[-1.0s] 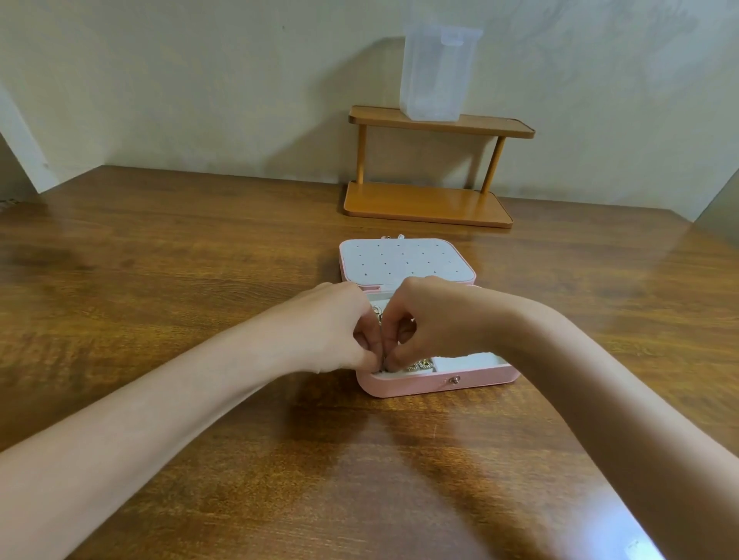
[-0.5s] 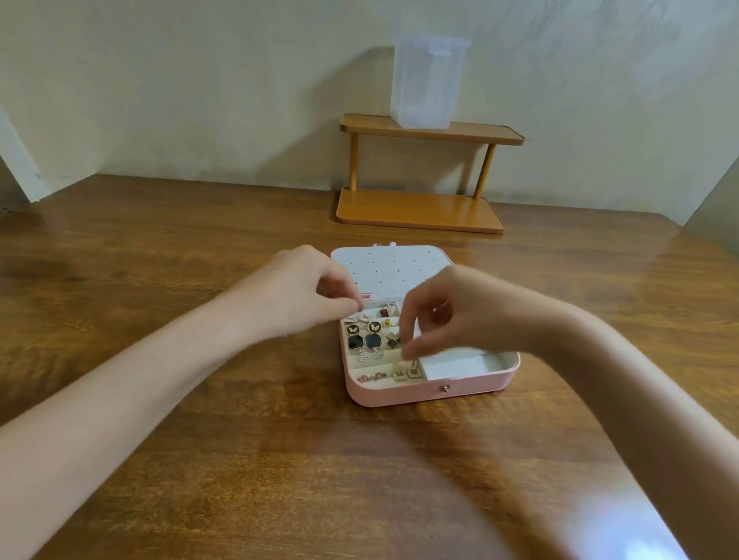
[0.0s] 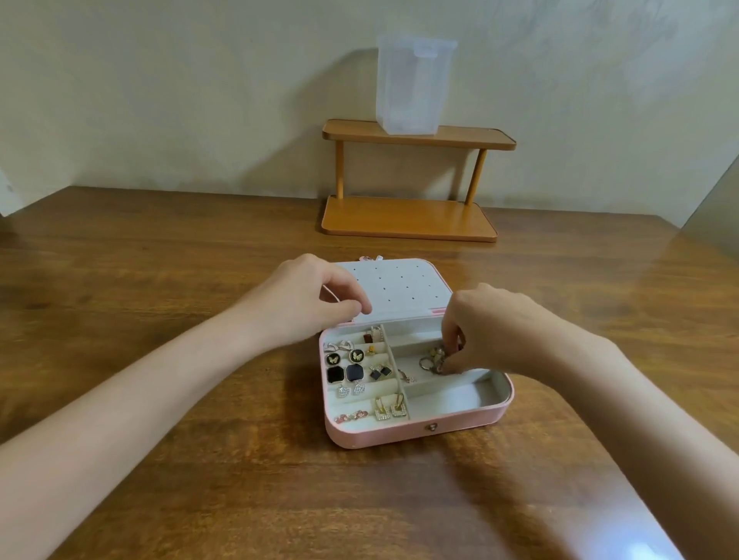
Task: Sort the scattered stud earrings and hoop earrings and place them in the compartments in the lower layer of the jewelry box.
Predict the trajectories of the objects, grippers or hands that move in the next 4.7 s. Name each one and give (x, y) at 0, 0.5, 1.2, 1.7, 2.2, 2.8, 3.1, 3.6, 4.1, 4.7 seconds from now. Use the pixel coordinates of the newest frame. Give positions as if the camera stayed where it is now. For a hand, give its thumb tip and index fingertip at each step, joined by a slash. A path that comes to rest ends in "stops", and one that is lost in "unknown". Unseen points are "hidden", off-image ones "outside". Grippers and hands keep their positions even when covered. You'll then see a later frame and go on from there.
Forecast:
pink jewelry box: (404, 364) (404, 364) (404, 364) (404, 364) (404, 364) (404, 364) (404, 364) (387, 314) (386, 327) (385, 327)
left hand: (364, 306)/(376, 313) (410, 347)/(420, 365) (362, 296)/(380, 309) (301, 284)/(311, 273) (322, 282)/(321, 298) (330, 267)/(332, 273) (336, 238)/(325, 242) (345, 243)/(362, 221) (363, 340)/(381, 301) (368, 341)/(383, 303)
right hand: (436, 359)/(445, 352) (426, 342)/(419, 345) (462, 358)/(463, 352) (469, 281)/(466, 286) (431, 340)/(435, 338) (428, 354)/(443, 347) (425, 252)/(437, 265) (438, 255)/(459, 236) (366, 377)/(370, 285) (373, 383)/(366, 280)

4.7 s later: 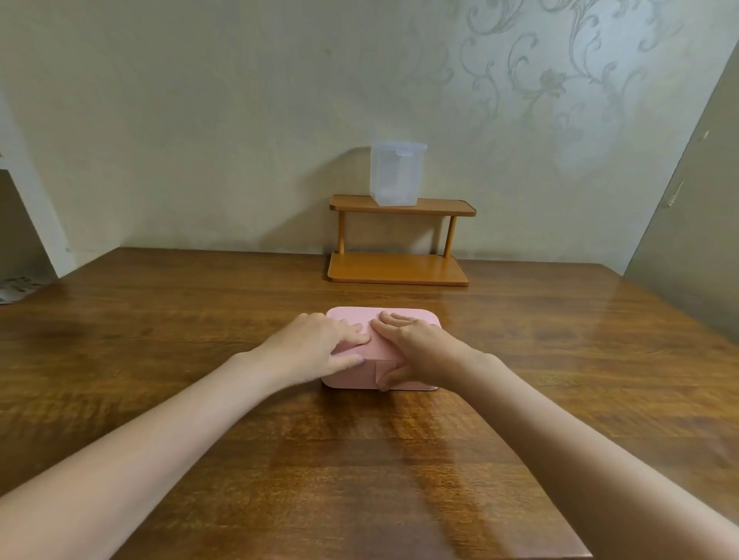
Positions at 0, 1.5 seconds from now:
pink jewelry box: (381, 349) (381, 259)
left hand: (369, 350)/(378, 326) (367, 260)/(334, 226)
right hand: (373, 384)/(366, 310) (390, 272)/(412, 247)

